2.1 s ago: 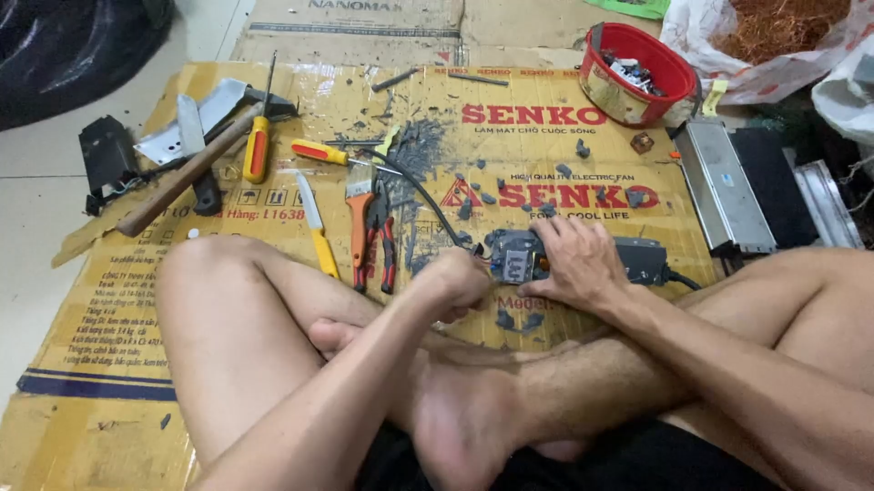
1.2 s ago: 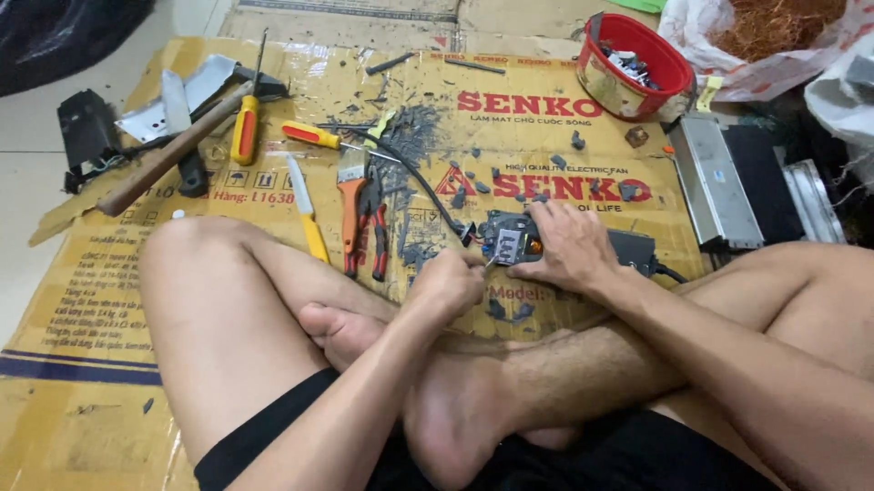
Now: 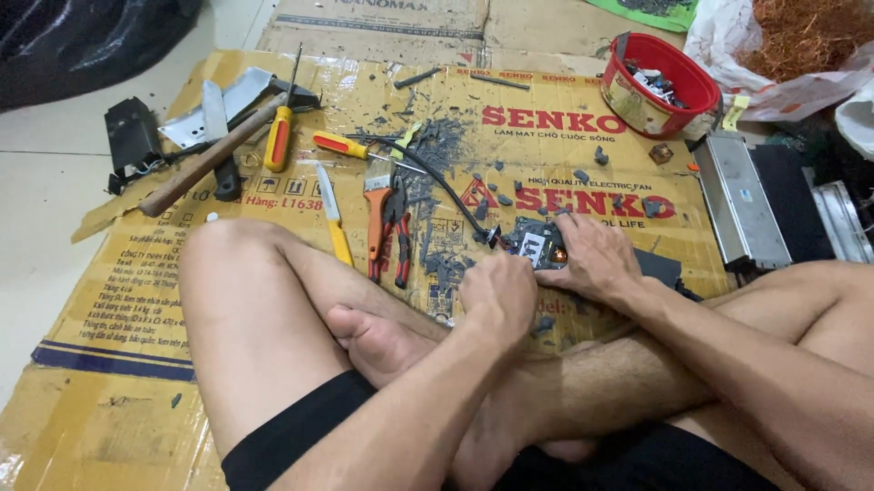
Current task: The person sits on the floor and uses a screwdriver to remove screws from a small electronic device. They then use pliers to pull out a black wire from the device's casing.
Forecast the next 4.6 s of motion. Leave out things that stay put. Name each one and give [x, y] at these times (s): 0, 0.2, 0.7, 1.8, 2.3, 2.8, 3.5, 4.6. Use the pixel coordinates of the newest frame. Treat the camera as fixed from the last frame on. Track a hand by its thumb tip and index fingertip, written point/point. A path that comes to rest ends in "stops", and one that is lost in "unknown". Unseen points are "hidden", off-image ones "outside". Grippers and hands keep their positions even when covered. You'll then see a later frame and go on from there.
black electronic device: [594, 258] [594, 258] [592, 257] [589, 269] stops
small amber-handled screwdriver: hidden hidden [506, 262] [495, 300] [493, 299] [489, 288] stops
left hand: [509, 282]/[505, 285] [513, 278]/[501, 289] [507, 270]/[514, 272] [488, 298]/[488, 304] [490, 307]/[492, 309] [478, 294]/[488, 292] [480, 295]/[485, 301] [479, 293]/[487, 300]
right hand: [535, 276]/[558, 224] [539, 271]/[560, 223] [543, 274]/[559, 226] [506, 280]/[517, 245] [525, 235]/[529, 241] [514, 295]/[523, 242] [498, 273]/[530, 245] [523, 295]/[523, 243]

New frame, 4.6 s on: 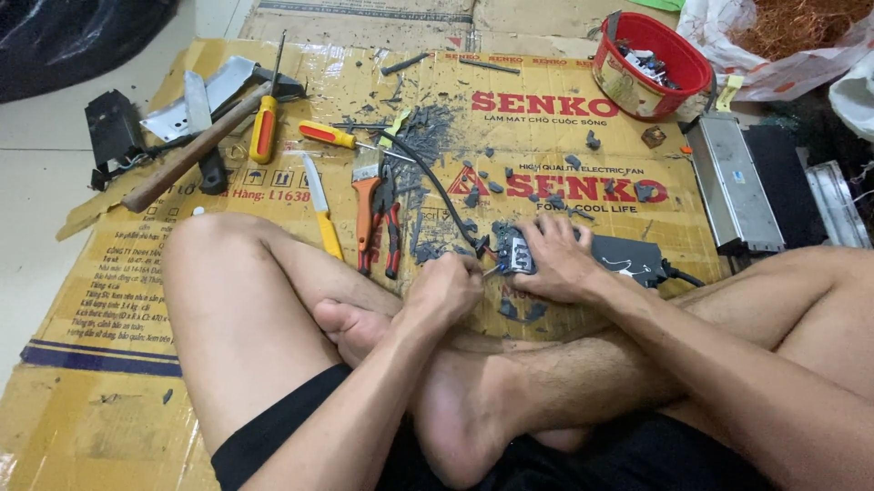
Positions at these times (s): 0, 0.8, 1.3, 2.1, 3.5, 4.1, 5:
black electronic device: [579, 255] [602, 242] [607, 241] [606, 246] [615, 246] [604, 254] [599, 246]
small amber-handled screwdriver: [481, 277] [461, 282] [461, 282] [461, 282] [461, 282] [461, 282] [482, 273]
red and black pliers: [385, 222] [385, 222] [395, 197] [465, 244] [511, 253] [455, 231] [408, 239]
orange-handled paintbrush: [365, 200] [352, 166] [342, 194] stops
left hand: [471, 278]/[480, 285] [345, 189]/[328, 179] [377, 197]/[371, 205] [461, 245]/[447, 248] [502, 290]/[481, 295] [431, 248]/[429, 231] [471, 290]/[465, 275]
right hand: [518, 279]/[517, 228] [516, 227]/[543, 207] [520, 237]/[548, 213] [532, 257]/[542, 209] [553, 222]/[557, 193] [627, 119]/[663, 123] [511, 230]/[513, 224]

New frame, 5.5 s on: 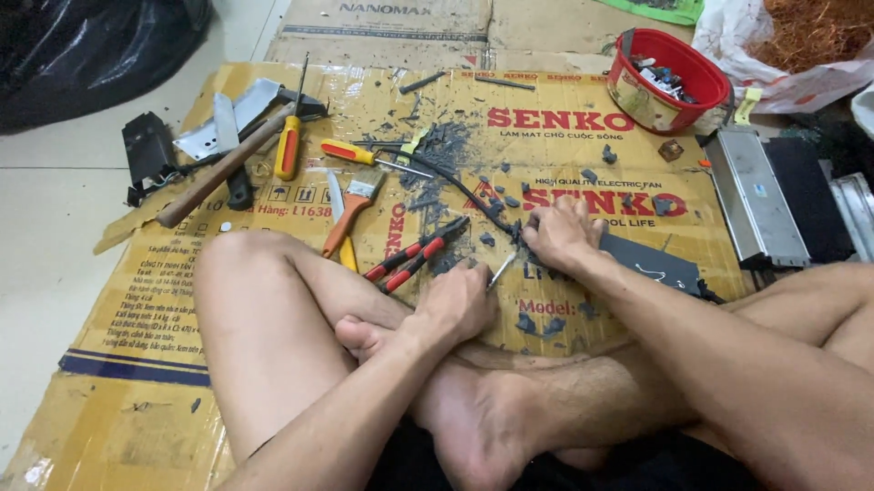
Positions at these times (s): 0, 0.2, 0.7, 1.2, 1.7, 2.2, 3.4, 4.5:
black electronic device: [612, 258] [608, 257] [605, 258] [624, 250] [630, 250] [629, 257] [650, 249] [640, 257]
small amber-handled screwdriver: [492, 280] [498, 309] stops
red and black pliers: [419, 251] [419, 251] [449, 250] [519, 254] [548, 236] [549, 240] [560, 238] [554, 248]
black cable: [449, 177] [449, 177] [449, 177] [467, 172] [482, 184] stops
left hand: [490, 296]/[481, 289] [477, 269]/[472, 259] [434, 262]/[427, 258] [504, 287]/[498, 276] [547, 270]/[526, 259] [557, 277]/[540, 279] [560, 269]/[551, 262] [567, 280]/[541, 280]
right hand: [530, 230]/[532, 233] [517, 239]/[522, 235] [533, 225]/[532, 230] [549, 206]/[547, 205] [571, 169]/[569, 164] [583, 178]/[577, 166] [592, 222]/[598, 213] [519, 298]/[520, 305]

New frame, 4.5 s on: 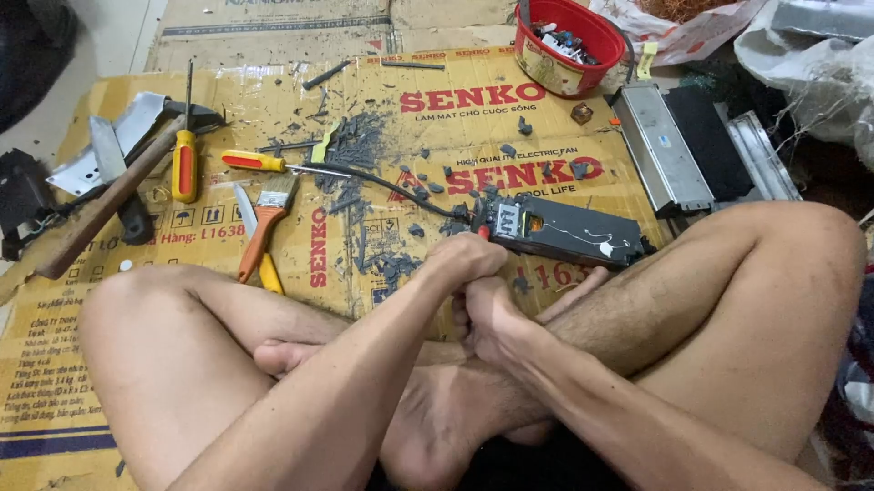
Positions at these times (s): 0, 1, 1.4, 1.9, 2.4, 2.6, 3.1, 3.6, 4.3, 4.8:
black electronic device: [564, 229] [556, 235] [554, 235] [554, 235] [554, 235] [554, 235] [544, 256] [549, 255] [552, 253] [561, 255]
small amber-handled screwdriver: [459, 311] [459, 311] [459, 311] [459, 311] [459, 311] [459, 311] [451, 274] [456, 271] [464, 266] [456, 268]
red and black pliers: [482, 232] [457, 241] [404, 284] [389, 266] [369, 248] [364, 250] [355, 259] stops
black cable: [385, 184] [385, 184] [383, 200] [514, 141] [725, 130] hidden hidden hidden hidden hidden
left hand: [498, 262]/[477, 265] [446, 274]/[442, 270] [377, 294]/[394, 280] [375, 284]/[379, 267] [362, 266]/[352, 253] [397, 245]/[368, 234] [448, 280]/[452, 280] [468, 295]/[471, 292] [454, 267]/[455, 275] [470, 258]/[467, 266]
right hand: [455, 287]/[456, 294] [497, 197]/[501, 185] [436, 261]/[452, 256] [545, 165]/[544, 174] [749, 156]/[728, 156] [664, 156]/[720, 151] [482, 293]/[484, 236] [476, 285]/[486, 231] [475, 281]/[492, 229] [489, 279]/[503, 235]

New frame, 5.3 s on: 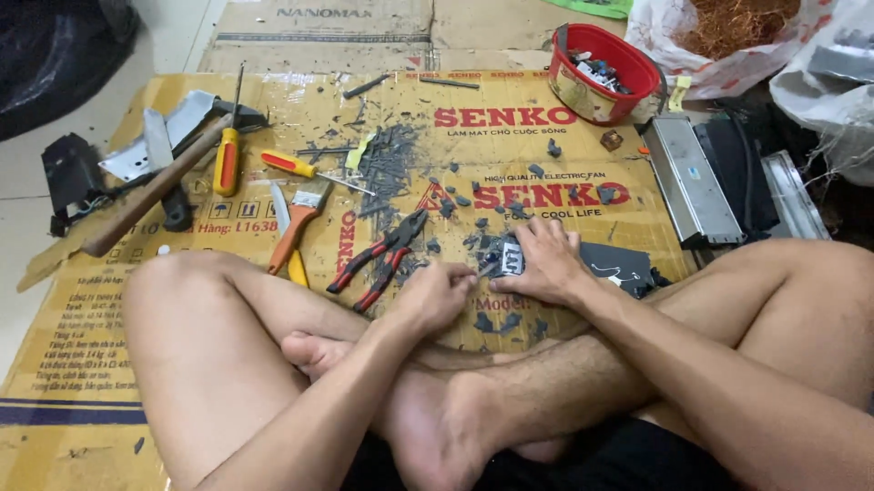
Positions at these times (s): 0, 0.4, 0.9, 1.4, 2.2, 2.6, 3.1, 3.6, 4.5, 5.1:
small amber-handled screwdriver: [477, 277] [459, 299] [459, 299] [459, 299] [473, 276] [471, 284] [474, 292] [485, 295] hidden hidden
red and black pliers: [382, 256] [401, 248] [405, 251] [410, 259] [396, 269] stops
left hand: [475, 289]/[481, 283] [395, 283]/[378, 246] [397, 273]/[380, 252] [404, 277]/[386, 252] [479, 284]/[476, 297] [473, 292]/[473, 301] [483, 310]/[457, 294] [478, 304]/[484, 304] [478, 303]/[483, 285] [482, 296]/[492, 290]
right hand: [491, 287]/[512, 239] [498, 258]/[512, 240] [479, 252]/[510, 241] [484, 255]/[483, 244] [493, 257]/[492, 269] [592, 219]/[593, 218] [523, 222]/[531, 219] [507, 301]/[512, 246] [520, 293]/[519, 250] [514, 295]/[515, 246]

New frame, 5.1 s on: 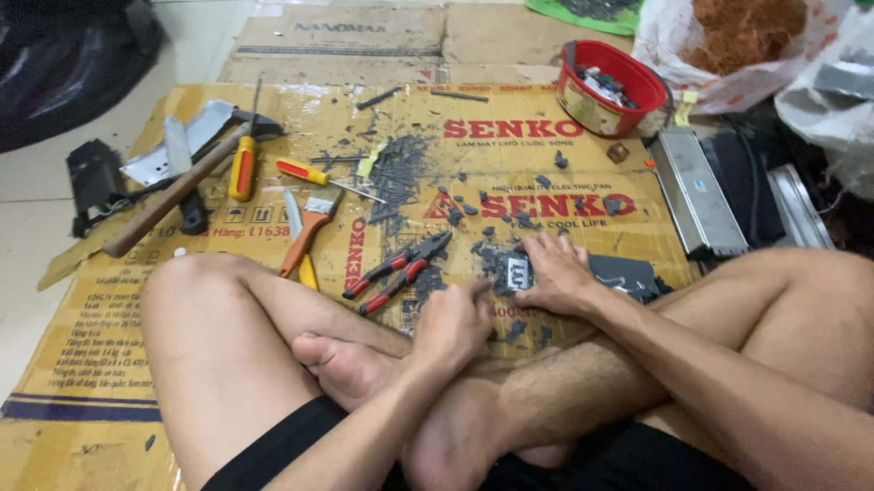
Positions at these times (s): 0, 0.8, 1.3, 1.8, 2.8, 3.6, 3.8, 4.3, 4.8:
small amber-handled screwdriver: hidden [499, 294] [497, 284] [490, 281] [474, 274] [478, 282] [480, 282] [482, 284] [496, 299]
left hand: [486, 298]/[495, 293] [485, 294]/[492, 288] [499, 292]/[500, 281] [517, 296]/[504, 298] [470, 291]/[479, 281] [475, 292]/[480, 296] [477, 293]/[481, 296] [481, 297]/[483, 300] [490, 316]/[493, 315]
right hand: [517, 298]/[518, 251] [521, 295]/[523, 249] [520, 294]/[522, 249] [520, 294]/[528, 249] [499, 292]/[505, 254] [505, 268]/[513, 264] [501, 259]/[511, 258] [502, 270]/[511, 267] [515, 250]/[512, 233]

